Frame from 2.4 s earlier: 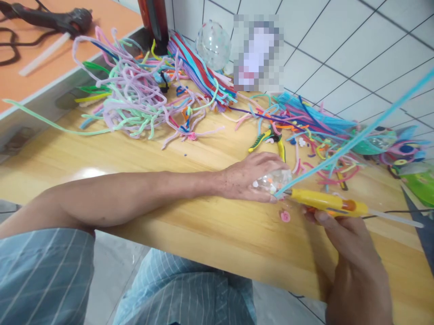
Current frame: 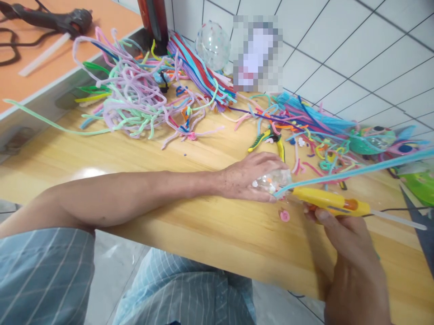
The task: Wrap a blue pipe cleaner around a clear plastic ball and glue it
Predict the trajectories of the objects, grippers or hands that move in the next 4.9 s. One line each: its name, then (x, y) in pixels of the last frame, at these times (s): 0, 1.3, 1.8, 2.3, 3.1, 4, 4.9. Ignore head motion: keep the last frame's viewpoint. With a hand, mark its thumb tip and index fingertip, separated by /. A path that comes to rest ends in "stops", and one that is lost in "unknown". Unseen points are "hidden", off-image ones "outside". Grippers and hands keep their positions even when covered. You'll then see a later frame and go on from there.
light blue pipe cleaner: (356, 172) (360, 143) (357, 139) (371, 134) (316, 136) (369, 164) (300, 153)
yellow hot glue gun: (330, 203) (344, 205) (418, 226) (400, 226) (404, 232) stops
right hand: (313, 208)/(310, 212) (329, 212)/(321, 211) (399, 209)/(397, 222) (377, 226)/(411, 254) (282, 183)/(284, 179) (279, 174)/(280, 177) (275, 172)/(277, 158)

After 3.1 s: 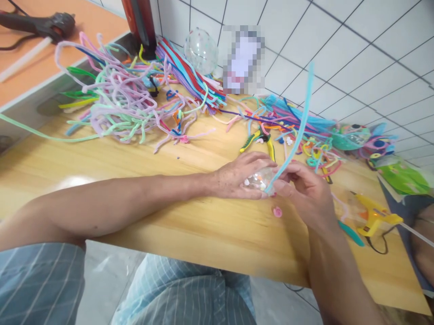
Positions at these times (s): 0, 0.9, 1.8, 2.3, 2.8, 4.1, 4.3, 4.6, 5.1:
light blue pipe cleaner: (300, 135) (347, 158) (287, 151) (278, 169) (280, 168) (306, 160) (299, 156) (312, 157) (313, 161)
left hand: (264, 199)/(277, 169) (264, 198)/(278, 169) (262, 197)/(280, 165) (257, 202)/(279, 158) (259, 193)/(285, 161) (270, 190)/(277, 163) (269, 192)/(276, 165) (271, 191)/(276, 163) (269, 195)/(278, 169)
right hand: (273, 181)/(274, 176) (270, 172)/(271, 175) (266, 170)/(267, 157) (273, 161)/(270, 158) (273, 162)/(271, 160) (284, 163)/(274, 162) (283, 164)/(275, 165) (284, 165)/(277, 171) (285, 167)/(279, 174)

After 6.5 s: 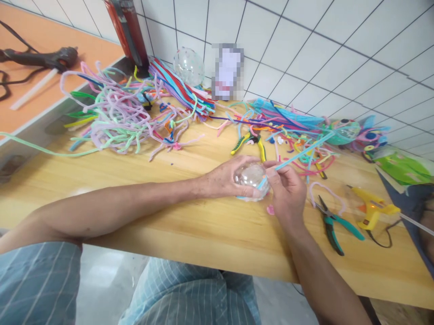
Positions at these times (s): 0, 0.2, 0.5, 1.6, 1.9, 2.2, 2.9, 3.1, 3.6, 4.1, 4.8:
clear plastic ball: (252, 180) (250, 178) (247, 172) (250, 176) (250, 176) (250, 179) (253, 176) (255, 175) (256, 168) (260, 168) (249, 174)
light blue pipe cleaner: (293, 160) (292, 159) (284, 147) (298, 153) (300, 153) (289, 154) (278, 164) (276, 168) (262, 173) (262, 176) (287, 163)
left hand: (260, 198)/(260, 163) (259, 191)/(255, 163) (256, 183)/(250, 156) (257, 196)/(256, 157) (257, 197)/(257, 158) (256, 201)/(261, 165) (255, 196)/(260, 155) (255, 205)/(260, 153) (258, 191)/(254, 144) (262, 195)/(258, 146) (257, 197)/(256, 155)
right hand: (267, 168)/(267, 175) (273, 167)/(269, 164) (282, 165)/(286, 160) (265, 170)/(265, 176) (264, 170)/(265, 174) (265, 169)/(267, 177) (270, 163)/(269, 166) (271, 163)/(273, 169) (271, 161)/(259, 158) (276, 161)/(266, 157) (258, 175)/(259, 173)

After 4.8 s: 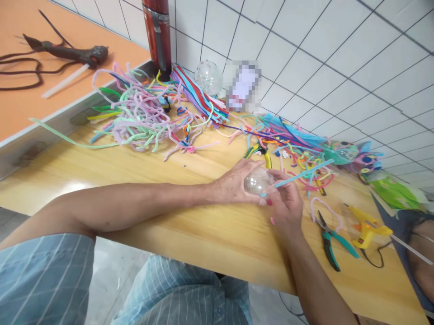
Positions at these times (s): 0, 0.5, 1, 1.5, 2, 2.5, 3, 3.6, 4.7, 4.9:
clear plastic ball: (258, 183) (259, 188) (260, 189) (260, 190) (258, 189) (258, 190) (258, 193) (258, 197) (258, 189) (258, 191)
light blue pipe cleaner: (296, 177) (289, 177) (288, 180) (285, 180) (274, 183) (272, 190) (269, 195) (268, 203) (271, 191) (267, 195)
left hand: (265, 206)/(267, 166) (260, 211)/(269, 177) (264, 209)/(269, 178) (261, 210)/(271, 179) (261, 215)/(269, 171) (258, 211)/(271, 171) (256, 216)/(269, 179) (257, 223)/(274, 182) (267, 204)/(269, 178) (263, 212)/(268, 176)
right hand: (269, 185)/(268, 184) (273, 184)/(273, 187) (271, 186)/(271, 188) (271, 187)/(272, 188) (267, 192)/(272, 176) (263, 195)/(272, 178) (270, 191)/(273, 183) (269, 190)/(274, 191) (265, 190)/(268, 192) (267, 188)/(269, 190)

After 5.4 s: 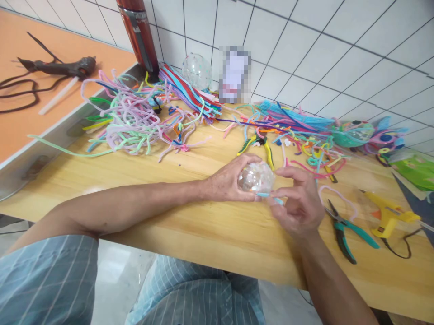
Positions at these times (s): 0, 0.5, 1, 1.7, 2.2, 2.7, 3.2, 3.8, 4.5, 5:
light blue pipe cleaner: (266, 195) (263, 186) (263, 191) (261, 188) (259, 194) (257, 192) (257, 192) (255, 189) (260, 190) (258, 186)
yellow hot glue gun: (392, 213) (392, 213) (392, 213) (392, 213) (392, 213) (392, 213) (392, 213) (392, 213) (403, 216) (386, 199)
left hand: (260, 202)/(262, 164) (259, 201)/(262, 165) (258, 205)/(267, 171) (256, 202)/(269, 168) (256, 210)/(272, 171) (257, 199)/(275, 171) (254, 201)/(273, 171) (253, 196)/(268, 170) (253, 199)/(268, 173) (252, 196)/(266, 170)
right hand: (267, 196)/(269, 195) (263, 187)/(265, 183) (265, 181)/(267, 183) (259, 184)/(264, 164) (258, 186)/(263, 167) (257, 182)/(264, 166) (257, 183)/(263, 167) (254, 184)/(260, 166) (380, 212)/(406, 233) (361, 194)/(373, 208)

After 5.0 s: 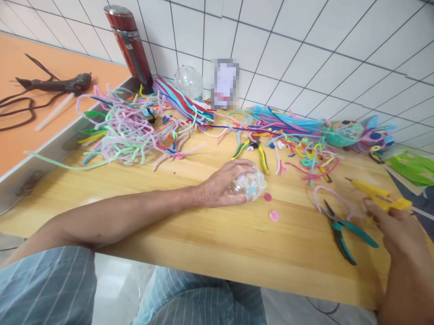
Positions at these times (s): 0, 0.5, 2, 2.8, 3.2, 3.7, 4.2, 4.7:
yellow hot glue gun: (380, 198) (321, 198) (298, 203) stops
right hand: (356, 194)/(368, 208) (302, 203)/(308, 202) (286, 209)/(279, 205) (287, 209)/(282, 202) (286, 208)/(282, 203) (286, 209)/(281, 205) (285, 208)/(281, 204) (287, 207)/(280, 201)

